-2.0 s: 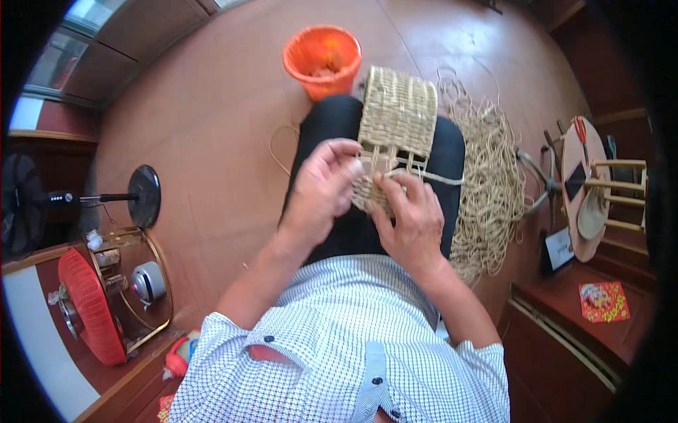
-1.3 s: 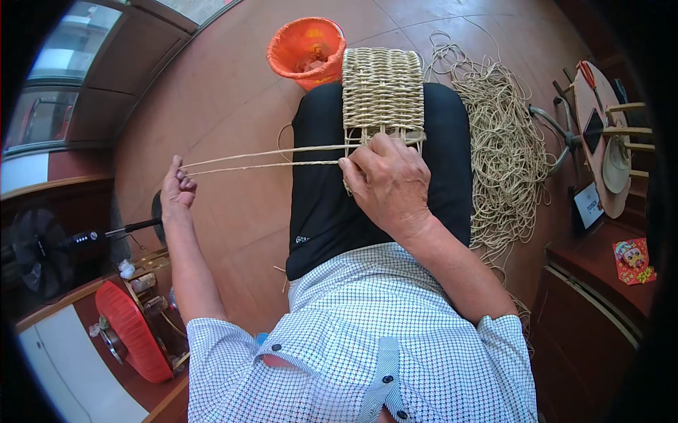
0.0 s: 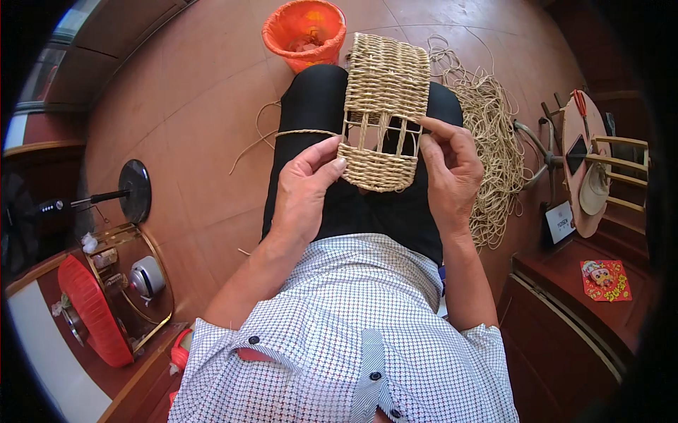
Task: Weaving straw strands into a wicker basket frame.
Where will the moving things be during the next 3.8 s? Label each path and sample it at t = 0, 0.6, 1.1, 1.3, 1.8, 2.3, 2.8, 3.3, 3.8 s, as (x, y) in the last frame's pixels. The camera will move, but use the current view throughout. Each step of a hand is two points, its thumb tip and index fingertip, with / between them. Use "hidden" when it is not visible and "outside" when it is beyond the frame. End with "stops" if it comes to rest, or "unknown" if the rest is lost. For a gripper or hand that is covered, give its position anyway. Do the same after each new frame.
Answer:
long straw strand: (286, 132) (286, 132) (275, 121) (275, 119) (286, 125) (526, 106) (380, 62) (363, 60) (366, 58)
left hand: (344, 158)/(343, 136) (334, 140)/(343, 135) (339, 144)/(341, 125) (343, 142)/(342, 124) (352, 150)/(349, 145) (341, 129)/(344, 131) (336, 134)/(343, 137) (338, 136)/(355, 137) (343, 139)/(342, 131)
right hand: (422, 137)/(421, 121) (403, 146)/(397, 129) (364, 148)/(358, 139) (362, 144)/(362, 137) (375, 144)/(390, 164) unknown

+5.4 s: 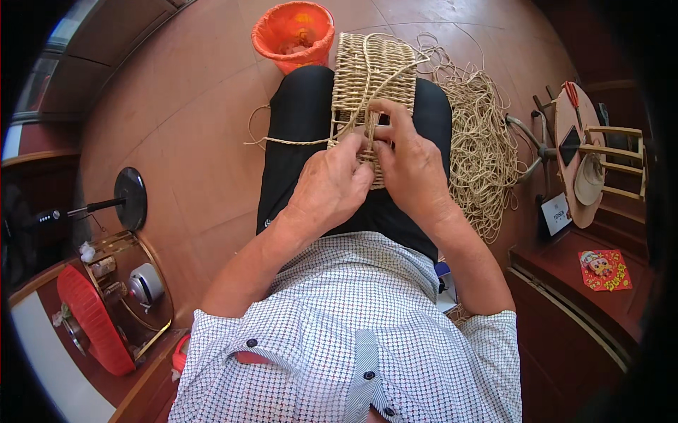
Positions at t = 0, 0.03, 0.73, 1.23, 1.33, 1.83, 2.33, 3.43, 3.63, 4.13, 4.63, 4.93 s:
long straw strand: (371, 95) (370, 95) (413, 125) (404, 75) (425, 81) (405, 111) (398, 147) (476, 189) (467, 154) (432, 142) stops
left hand: (362, 165)/(361, 147) (362, 166)/(362, 147) (378, 167)/(389, 141) (390, 171)/(390, 150) (391, 172)/(390, 151) (384, 191)/(385, 168) (366, 177)/(376, 156) (408, 168)/(409, 164) (387, 156)/(379, 155) (368, 156)/(365, 154) (371, 154)/(368, 148) (372, 157)/(371, 150)
right hand: (380, 141)/(378, 106) (380, 140)/(379, 104) (447, 135)/(448, 123) (423, 83)/(422, 58) (427, 100)/(429, 75) (396, 160)/(394, 122) (414, 152)/(416, 134) (562, 208)/(565, 214) (562, 205)/(559, 199) (396, 165)/(392, 150) (401, 170)/(392, 143) (403, 159)/(395, 134)

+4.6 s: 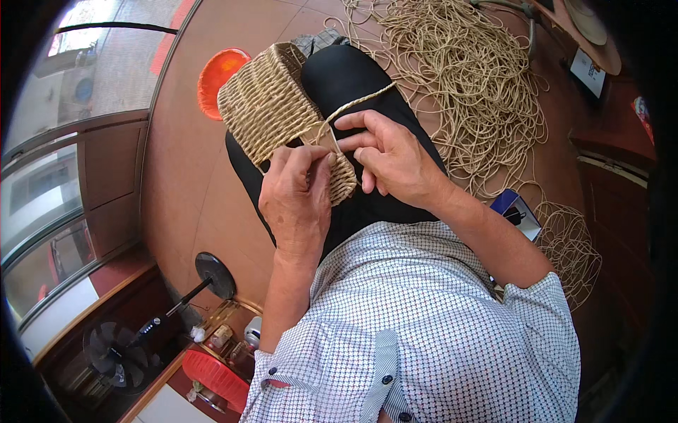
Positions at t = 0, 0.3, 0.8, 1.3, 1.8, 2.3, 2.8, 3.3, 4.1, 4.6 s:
woven straw basket: (282, 121) (281, 121) (285, 122) (291, 125) (300, 120) (293, 126) stops
long straw strand: (376, 94) (373, 95) (341, 70) (349, 88) (356, 95) (383, 112) (480, 61) (361, 104) (363, 112) (360, 112)
left hand: (326, 158)/(319, 155) (329, 160)/(322, 156) (330, 158)/(323, 153) (341, 155)/(331, 160) (352, 158)/(343, 162) (360, 156)/(350, 153) (338, 151)/(331, 158) (329, 150)/(318, 155) (331, 166)/(296, 126) (331, 159)/(282, 125)
right hand: (365, 151)/(345, 129) (358, 141)/(339, 120) (328, 133)/(318, 98) (331, 139)/(306, 122) (343, 138)/(329, 114) (404, 109)/(387, 94) (566, 14)/outside (366, 161)/(346, 149) (354, 165)/(342, 150) (357, 162)/(345, 150)

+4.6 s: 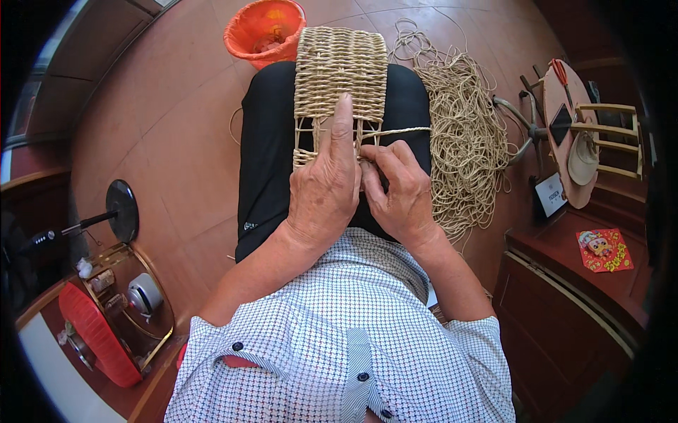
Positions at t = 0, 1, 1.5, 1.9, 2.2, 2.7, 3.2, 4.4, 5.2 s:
woven straw basket: (339, 104) (353, 113) (346, 106) (347, 105) (343, 105) (341, 105) (340, 106) (346, 100) (346, 101)
long straw strand: (403, 130) (377, 145) (365, 120) (363, 119) (367, 128) (376, 143) (282, 132) (258, 119) (258, 108)
left hand: (348, 151)/(341, 96) (341, 67)/(337, 42) (301, 141)/(275, 109) (317, 144)/(304, 87) (310, 146)/(305, 87) (305, 143)/(292, 90) (222, 129)/(222, 101) (300, 142)/(306, 140) (301, 140)/(306, 138)
right hand: (368, 166)/(365, 151) (329, 192)/(333, 149) (329, 186)/(334, 152) (331, 184)/(335, 153) (329, 182)/(332, 153) (326, 180)/(331, 152) (328, 173)/(329, 151) (306, 150)/(319, 153) (321, 150)/(316, 137)

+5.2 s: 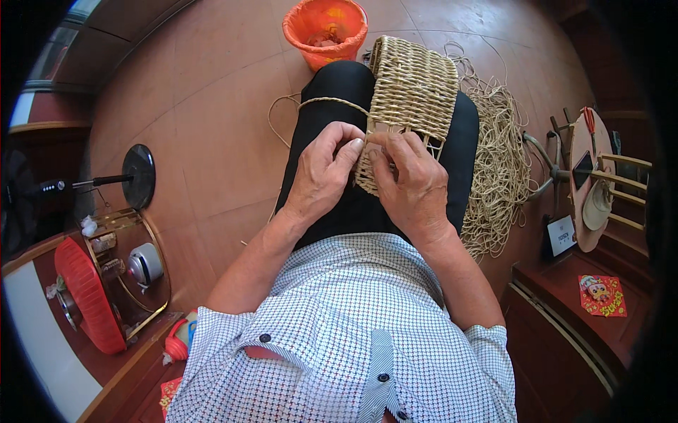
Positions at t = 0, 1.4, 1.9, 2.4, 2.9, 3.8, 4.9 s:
long straw strand: (323, 99) (311, 105) (315, 107) (432, 131) (548, 218) (516, 155) (448, 126)
left hand: (357, 139)/(361, 139) (367, 138)/(375, 135) (364, 141)/(371, 135) (379, 150)/(383, 145) (388, 147)/(389, 143) (387, 177)/(387, 155) (402, 178)/(419, 156)
right hand: (378, 153)/(377, 140) (385, 154)/(382, 139) (381, 148)/(385, 139) (466, 167)/(478, 167) (499, 160)/(508, 117) (406, 151)/(417, 133) (511, 121)/(514, 113)

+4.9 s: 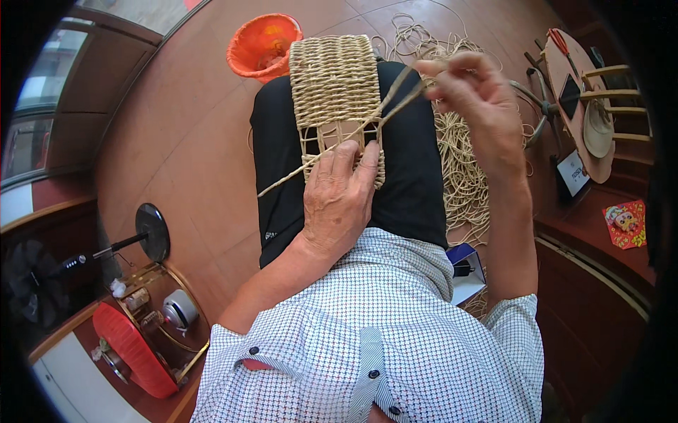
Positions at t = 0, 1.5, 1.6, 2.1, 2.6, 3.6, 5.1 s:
long straw strand: (387, 104) (502, 153) (495, 143) (400, 113) (412, 137) (486, 130) (405, 109)
left hand: (365, 171)/(373, 144) (400, 160)/(398, 154) (383, 154)/(379, 151) (365, 144)/(357, 143) (356, 141)/(353, 136) (396, 149)/(397, 134) (357, 141)/(360, 118)
right hand: (451, 72)/(453, 62) (572, 144)/(571, 135) (577, 141)/(573, 132) (379, 146)/(383, 115) (364, 141)/(364, 110) (583, 121)/(571, 99) (377, 160)/(372, 144)

